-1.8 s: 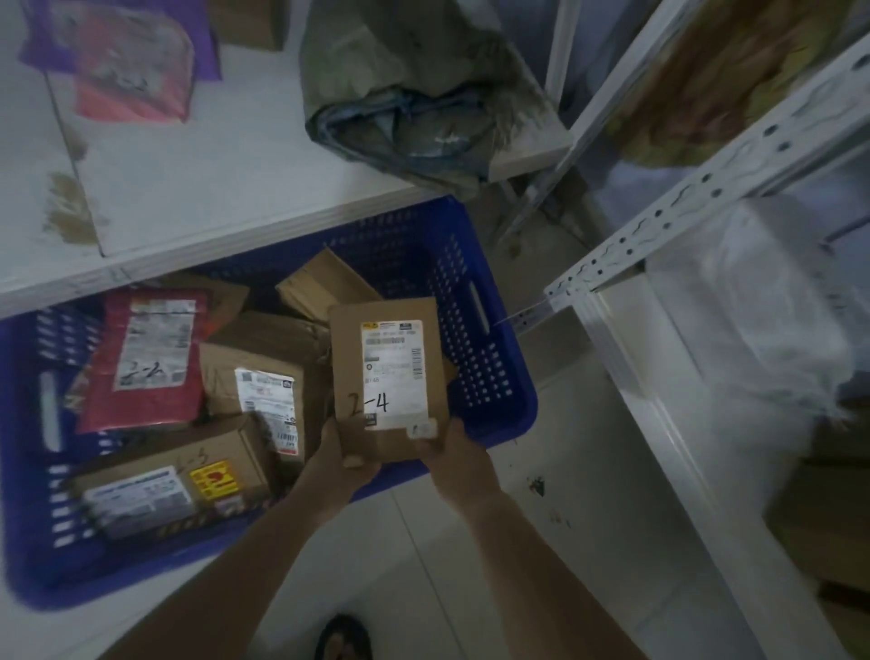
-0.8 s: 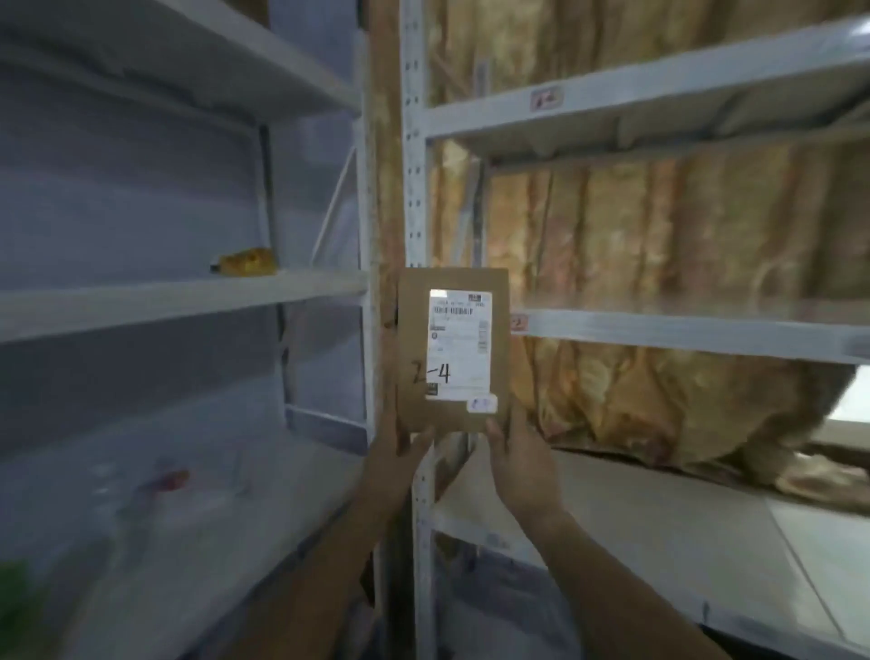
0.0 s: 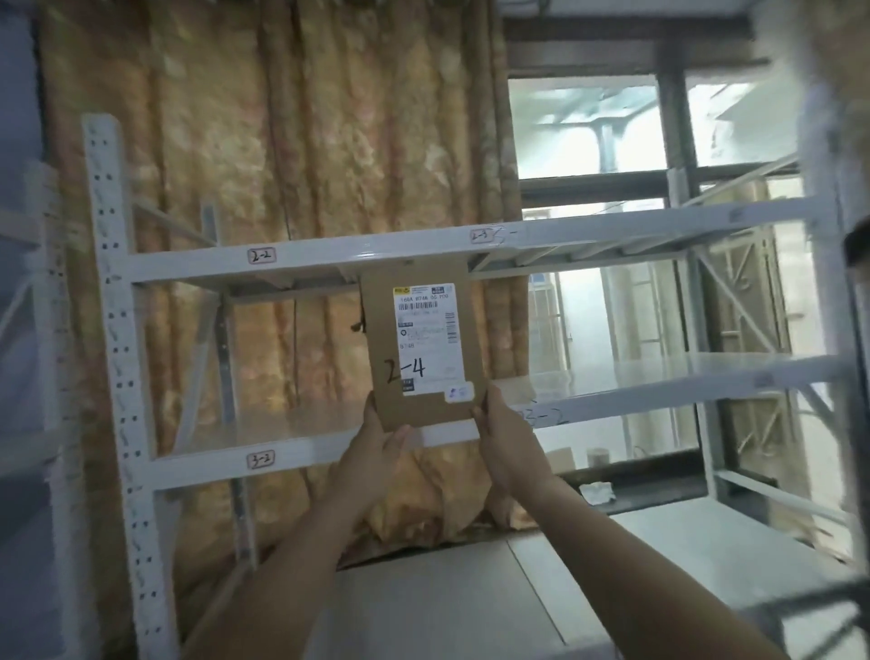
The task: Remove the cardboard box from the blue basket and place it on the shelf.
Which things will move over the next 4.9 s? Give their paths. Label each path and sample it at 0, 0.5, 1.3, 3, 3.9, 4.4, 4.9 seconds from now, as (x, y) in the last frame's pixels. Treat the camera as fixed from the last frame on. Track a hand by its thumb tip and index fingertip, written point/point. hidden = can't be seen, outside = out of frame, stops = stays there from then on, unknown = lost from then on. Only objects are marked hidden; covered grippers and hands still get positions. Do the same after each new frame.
brown cardboard box marked 2-4: (423, 343) (617, 326) (679, 303) (796, 159) (814, 167) hidden hidden
left hand: (409, 417)/(385, 378) (597, 386)/(583, 356) (661, 354)/(641, 326) (766, 188)/(739, 181) unknown
right hand: (477, 408)/(468, 391) (652, 374)/(646, 361) (716, 346)/(707, 337) (816, 188)/(802, 188) (720, 184)/(717, 163) (536, 323)/(510, 305) (366, 555)/(329, 534)

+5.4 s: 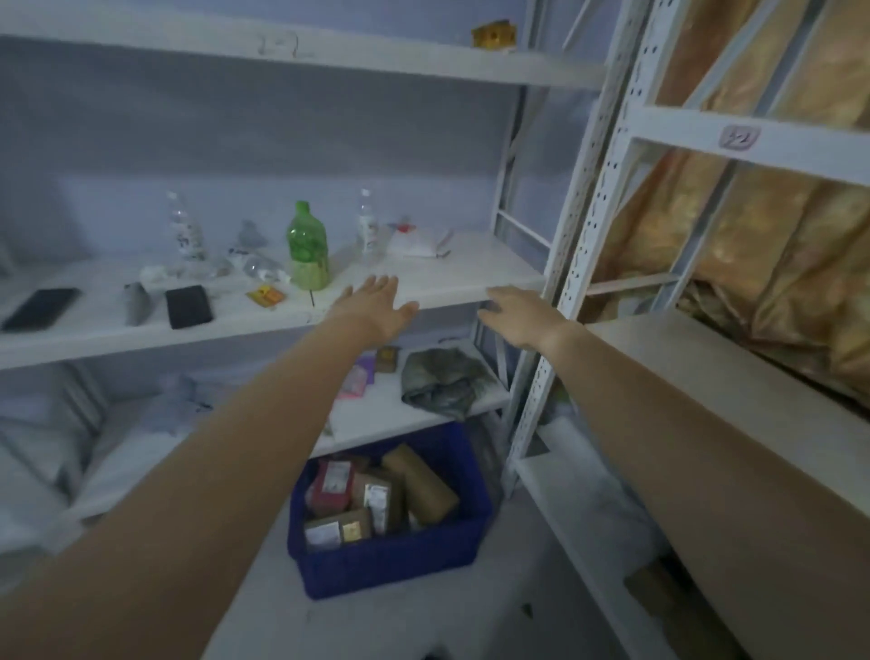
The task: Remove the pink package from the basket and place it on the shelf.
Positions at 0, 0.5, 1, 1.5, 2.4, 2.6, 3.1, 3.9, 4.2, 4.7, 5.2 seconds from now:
pink bubble mailer marked 2-2: (333, 483) (333, 483) (333, 483) (333, 479) (346, 433) (354, 385) (418, 247) outside outside outside outside
left hand: (413, 301)/(394, 272) (369, 371)/(354, 359) (325, 464)/(315, 453) (314, 491)/(314, 489) (325, 438)/(330, 428) (336, 390)/(337, 381) (385, 260)/(392, 236) outside outside outside outside
right hand: (478, 309)/(488, 285) (417, 380)/(422, 380) (365, 462)/(368, 466) (340, 494)/(335, 496) (360, 445)/(355, 449) (370, 392)/(362, 394) (436, 240)/(434, 237) outside outside outside outside

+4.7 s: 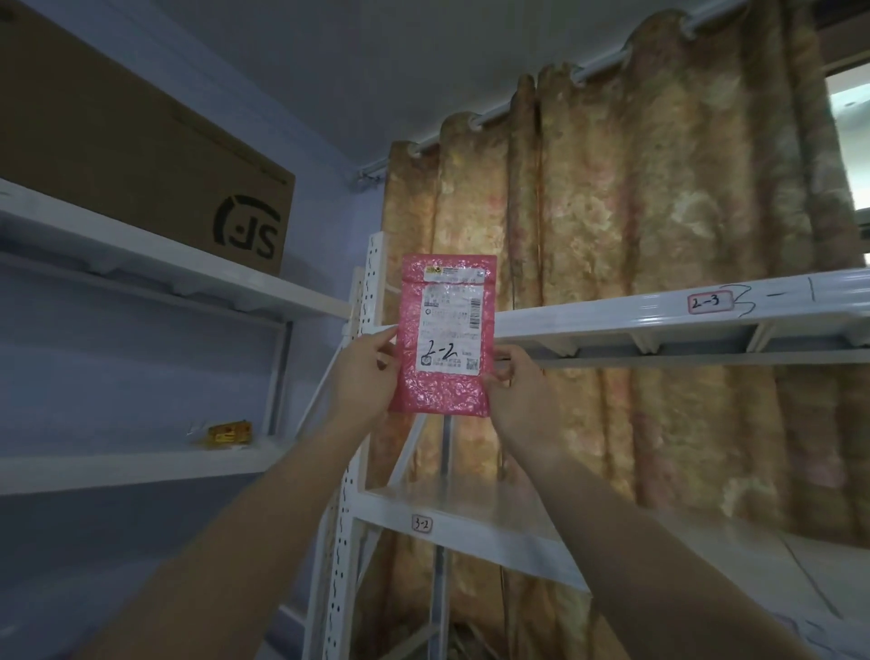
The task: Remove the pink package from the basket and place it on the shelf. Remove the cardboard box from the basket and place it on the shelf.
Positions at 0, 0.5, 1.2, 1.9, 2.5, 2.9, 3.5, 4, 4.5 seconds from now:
pink bubble mailer marked 2-2: (446, 333) (413, 296) (420, 282) (430, 319) (418, 319) hidden hidden hidden hidden
left hand: (397, 349)/(405, 318) (377, 328)/(390, 304) (400, 301)/(411, 297) (408, 311)/(417, 309) (411, 332)/(409, 314) (374, 393)/(373, 366) (381, 482)/(379, 450) outside outside
right hand: (482, 364)/(483, 349) (433, 329)/(431, 326) (444, 306)/(444, 305) (444, 308)/(467, 316) (424, 326)/(436, 308) (391, 390)/(393, 369) (434, 486)/(443, 462) outside outside

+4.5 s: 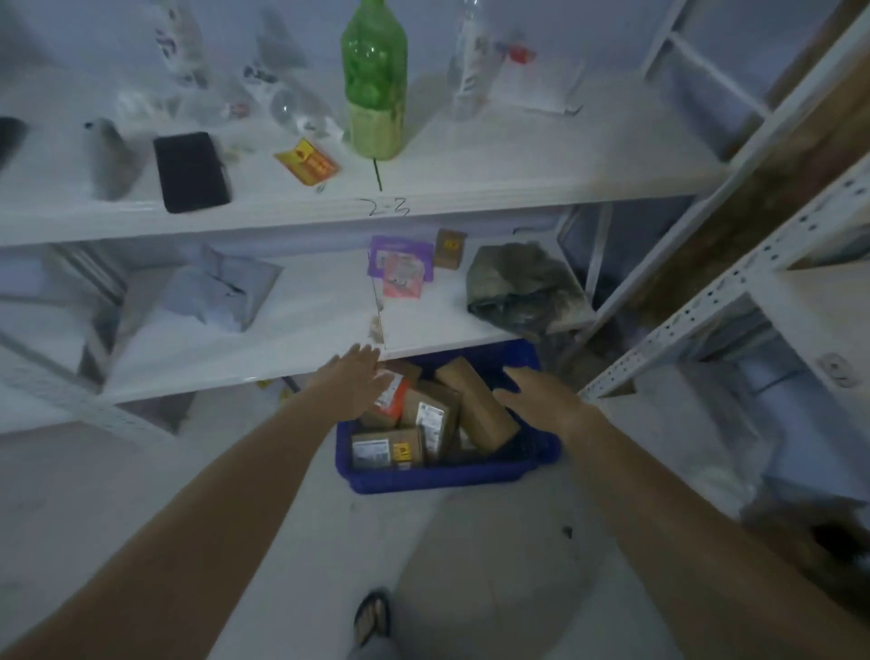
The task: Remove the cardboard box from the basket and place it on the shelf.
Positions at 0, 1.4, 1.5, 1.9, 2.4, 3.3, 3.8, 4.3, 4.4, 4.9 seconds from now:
brown cardboard box marked 3-3: (431, 418) (446, 385) (449, 380) (492, 357) (525, 337) hidden hidden hidden hidden hidden
left hand: (389, 371)/(375, 343) (427, 408)/(425, 376) (435, 404)/(431, 381) (476, 382)/(459, 354) (499, 337)/(492, 316) outside unknown
right hand: (497, 387)/(505, 374) (458, 407)/(470, 396) (466, 400)/(477, 385) (498, 388)/(500, 382) (530, 357)/(574, 337) unknown

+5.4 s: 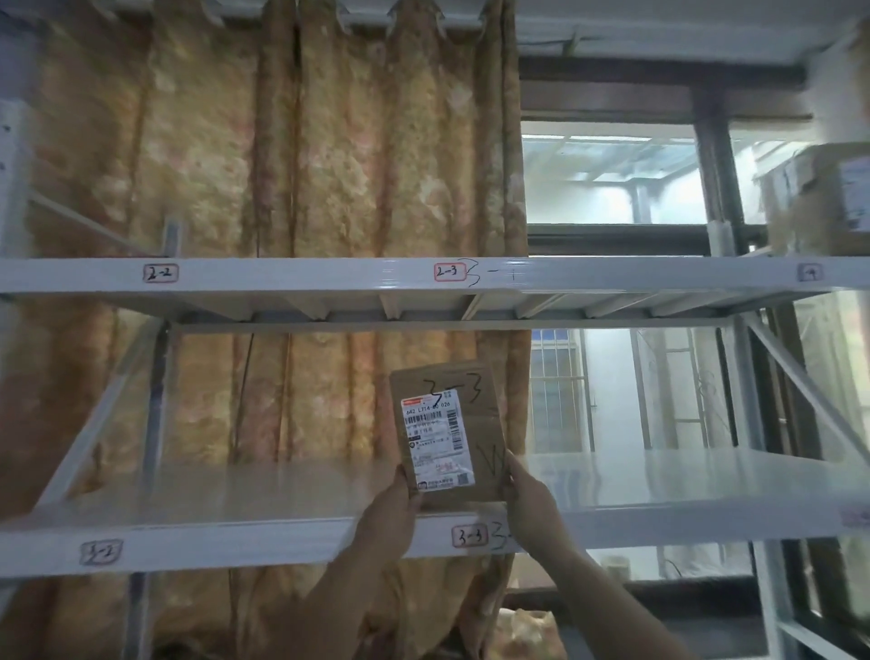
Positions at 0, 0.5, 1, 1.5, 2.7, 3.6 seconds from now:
left hand: (422, 486)/(422, 455) (424, 489)/(418, 457) (421, 493)/(403, 466) (343, 496)/(312, 456) unknown
right hand: (509, 478)/(486, 448) (494, 488)/(492, 468) (485, 488)/(515, 464) (438, 462)/(453, 410) unknown

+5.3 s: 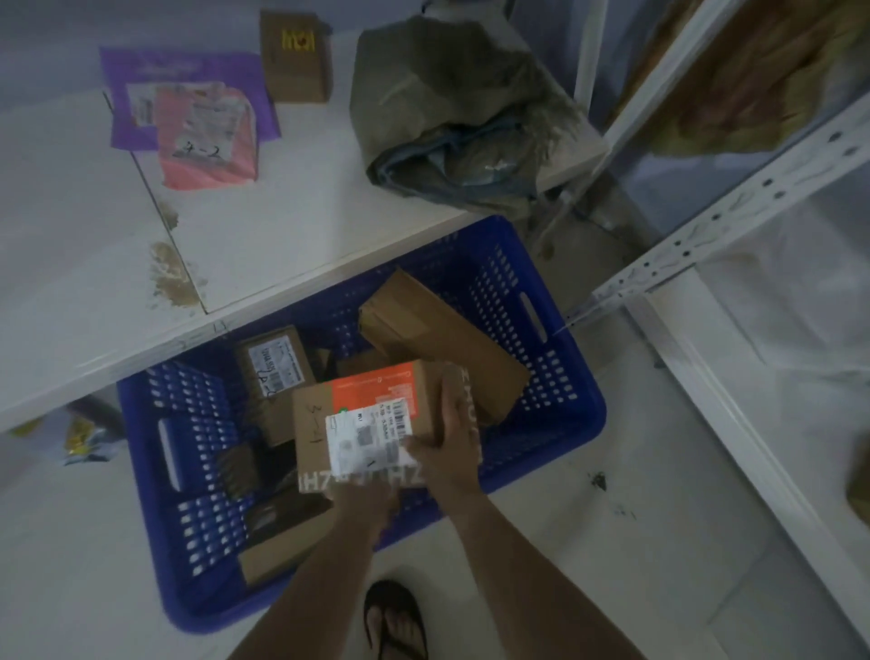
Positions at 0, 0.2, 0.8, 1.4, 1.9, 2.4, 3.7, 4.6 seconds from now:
cardboard box with orange patch marked 3-4: (385, 426) (387, 428) (400, 429) (724, 394) hidden hidden hidden hidden
left hand: (384, 483)/(380, 483) (305, 426)/(274, 373) (353, 410)/(338, 397) unknown
right hand: (403, 437)/(449, 380) (432, 442)/(465, 378) (393, 441)/(416, 456) unknown

